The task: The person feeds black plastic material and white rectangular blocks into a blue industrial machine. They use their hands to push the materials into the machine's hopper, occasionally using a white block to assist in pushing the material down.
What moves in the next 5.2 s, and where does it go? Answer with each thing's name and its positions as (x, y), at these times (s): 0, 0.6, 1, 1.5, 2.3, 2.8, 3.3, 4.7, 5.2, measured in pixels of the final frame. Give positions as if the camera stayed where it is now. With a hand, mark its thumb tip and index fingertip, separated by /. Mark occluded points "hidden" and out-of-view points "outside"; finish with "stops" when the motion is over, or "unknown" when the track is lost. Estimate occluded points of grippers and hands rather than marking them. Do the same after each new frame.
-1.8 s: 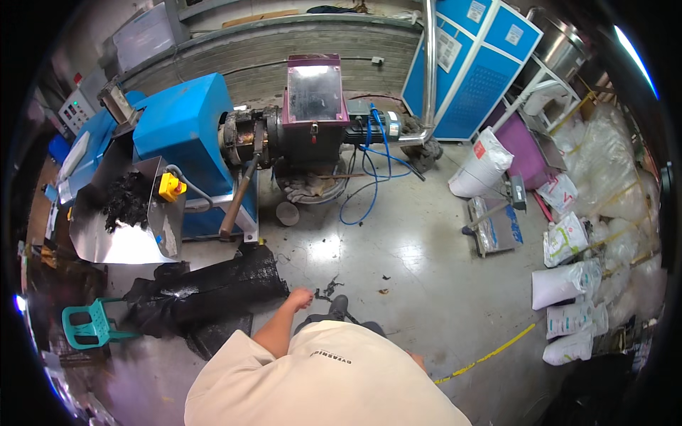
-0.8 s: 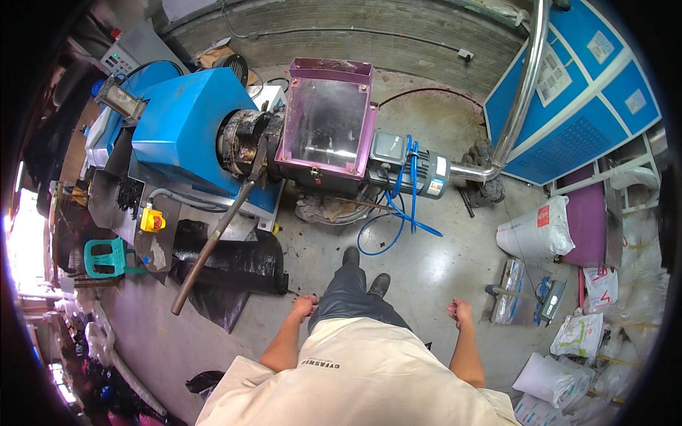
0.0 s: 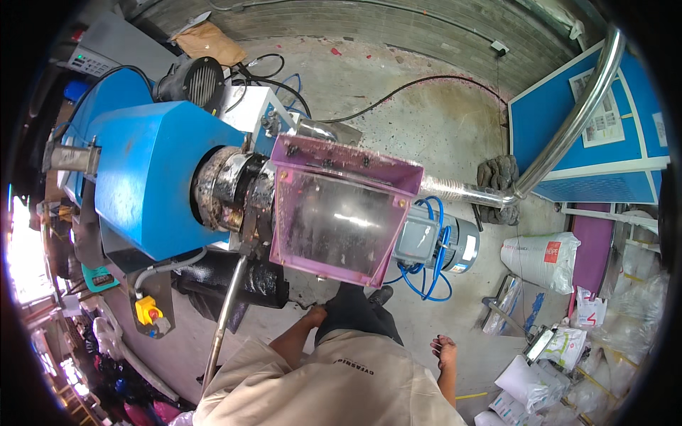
left hand: (327, 323)/(326, 315) (323, 323)/(321, 322) (316, 327)/(315, 326) (326, 326)/(324, 324) (357, 335)/(357, 332) (374, 374)/(377, 371) (293, 408)/(292, 406) (217, 388)/(217, 386) (157, 357)/(159, 355)
right hand: (441, 336)/(438, 337) (430, 340)/(426, 343) (428, 333)/(425, 335) (431, 332)/(428, 334) (448, 300)/(446, 299) (412, 331)/(414, 330) (301, 345)/(306, 342) (187, 330)/(191, 331) (187, 323)/(189, 324)

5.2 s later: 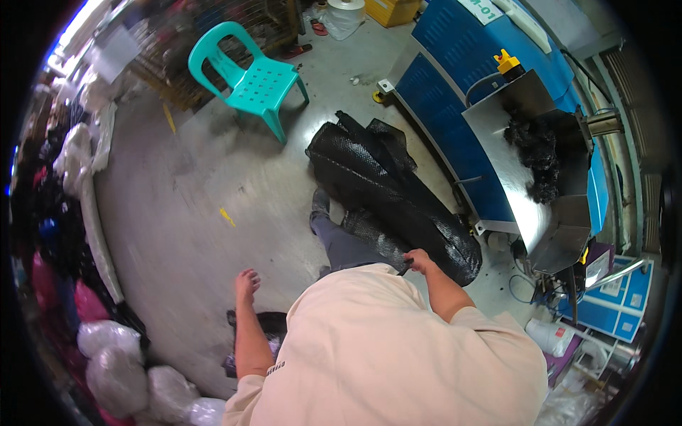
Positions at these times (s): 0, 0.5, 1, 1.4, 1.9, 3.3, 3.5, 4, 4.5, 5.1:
black bubble wrap roll: (392, 197) (392, 197) (392, 197) (392, 197) (384, 199) (438, 254) (379, 362) (165, 320) (193, 286) (193, 286)
left hand: (252, 273)/(252, 269) (247, 209)/(249, 209) (226, 148)/(228, 153) (203, 160)/(202, 168) (203, 145)/(202, 151) (487, 173)/(486, 184) (489, 242)/(470, 282) (264, 259)/(274, 307) (394, 176)/(395, 188) (451, 129)/(450, 134)
right hand: (402, 257)/(401, 260) (374, 168)/(373, 172) (337, 156)/(340, 154) (325, 145)/(327, 140) (326, 147)/(328, 148) (362, 325)/(374, 351) (232, 405)/outside (84, 369)/(82, 370) (245, 220)/(240, 223) (334, 319)/(332, 322)

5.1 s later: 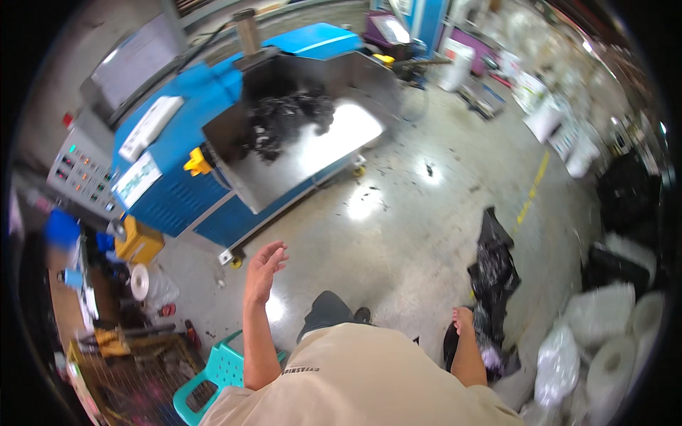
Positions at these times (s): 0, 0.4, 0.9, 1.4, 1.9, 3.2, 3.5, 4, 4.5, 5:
white foam block with writing: (150, 128) (150, 128) (150, 128) (154, 139) (148, 118) (380, 124) (355, 118) (309, 76) (306, 65) (351, 85)
pile of shredded black plastic: (288, 119) (288, 119) (288, 119) (288, 119) (288, 119) (288, 119) (288, 119) (270, 116) stops
left hand: (280, 249)/(283, 243) (267, 198)/(267, 194) (192, 116)/(175, 111) (141, 156)/(130, 173) (130, 132)/(123, 140) (231, 157)/(226, 155) (233, 187)/(223, 191) (243, 192)/(230, 202) (241, 200)/(231, 203) (237, 192)/(227, 194)
right hand: (452, 309)/(454, 311) (403, 250)/(405, 250) (400, 191)/(401, 191) (407, 183)/(407, 185) (410, 157)/(409, 160) (414, 121)/(406, 124) (382, 112)/(379, 115) (321, 72)/(324, 68) (319, 66)/(323, 58) (370, 88)/(383, 74)

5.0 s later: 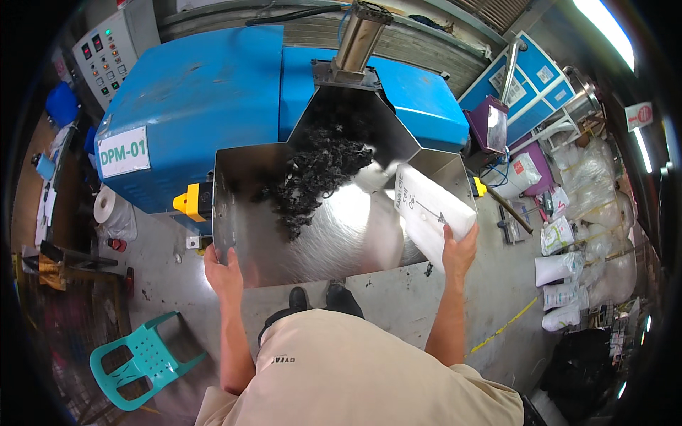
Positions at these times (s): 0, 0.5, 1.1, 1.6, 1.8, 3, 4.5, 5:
white foam block with writing: (433, 215) (441, 199) (363, 125) (334, 98) (343, 91) (366, 102) (399, 241) (397, 240)
pile of shredded black plastic: (318, 175) (318, 175) (319, 168) (328, 156) (331, 151) (321, 146) (333, 125) (333, 125)
right hand: (446, 228)/(470, 220) (452, 219)/(469, 204) (386, 127)/(379, 108) (346, 107)/(345, 92) (358, 96)/(358, 77) (381, 102)/(380, 79) (427, 262)/(415, 258) (418, 266)/(409, 259)

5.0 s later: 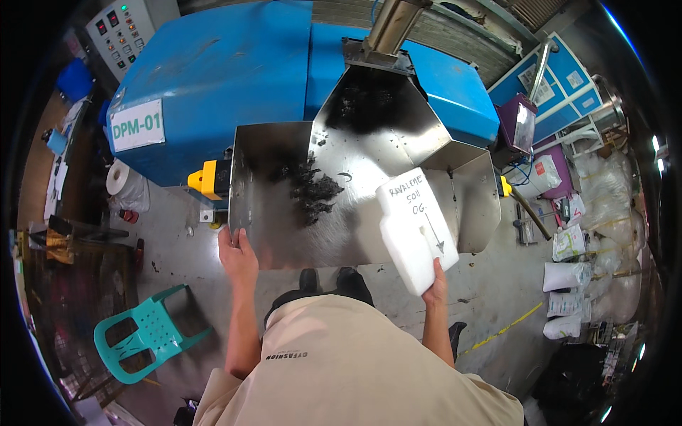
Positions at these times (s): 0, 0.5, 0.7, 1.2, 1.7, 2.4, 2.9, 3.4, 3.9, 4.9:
white foam block with writing: (417, 230) (347, 229) (370, 201) (326, 210) (384, 211) (375, 173) (392, 168) (427, 162) (405, 126) (412, 124)
pile of shredded black plastic: (362, 106) (362, 106) (353, 112) (352, 117) (362, 119) (367, 119) (353, 113) (355, 112) (346, 112) (348, 124)
right hand: (435, 259)/(426, 251) (390, 226)/(387, 227) (411, 208)/(407, 207) (370, 207)/(363, 212) (425, 224)/(416, 223) (390, 193)/(397, 187) (405, 181)/(431, 173) (443, 176)/(482, 151) (420, 128)/(450, 103) (430, 120)/(440, 104)

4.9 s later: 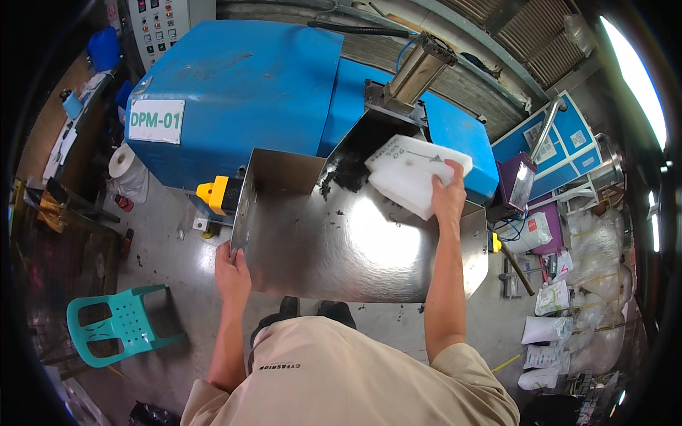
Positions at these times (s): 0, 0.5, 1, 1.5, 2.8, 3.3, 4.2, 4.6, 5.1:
white foam block with writing: (416, 175) (397, 158) (404, 153) (383, 176) (414, 254) (393, 217) (399, 232) (392, 230) (396, 203)
pile of shredded black plastic: (355, 165) (346, 163) (344, 165) (340, 161) (359, 165) (356, 156) (363, 158) (367, 160) (357, 160)
right hand: (433, 173)/(445, 158) (410, 155)/(424, 142) (424, 152)/(436, 138) (401, 180)/(412, 167) (438, 273)/(449, 266) (420, 241)/(434, 232) (419, 250)/(434, 242) (396, 256)/(423, 245) (415, 236)/(428, 214)

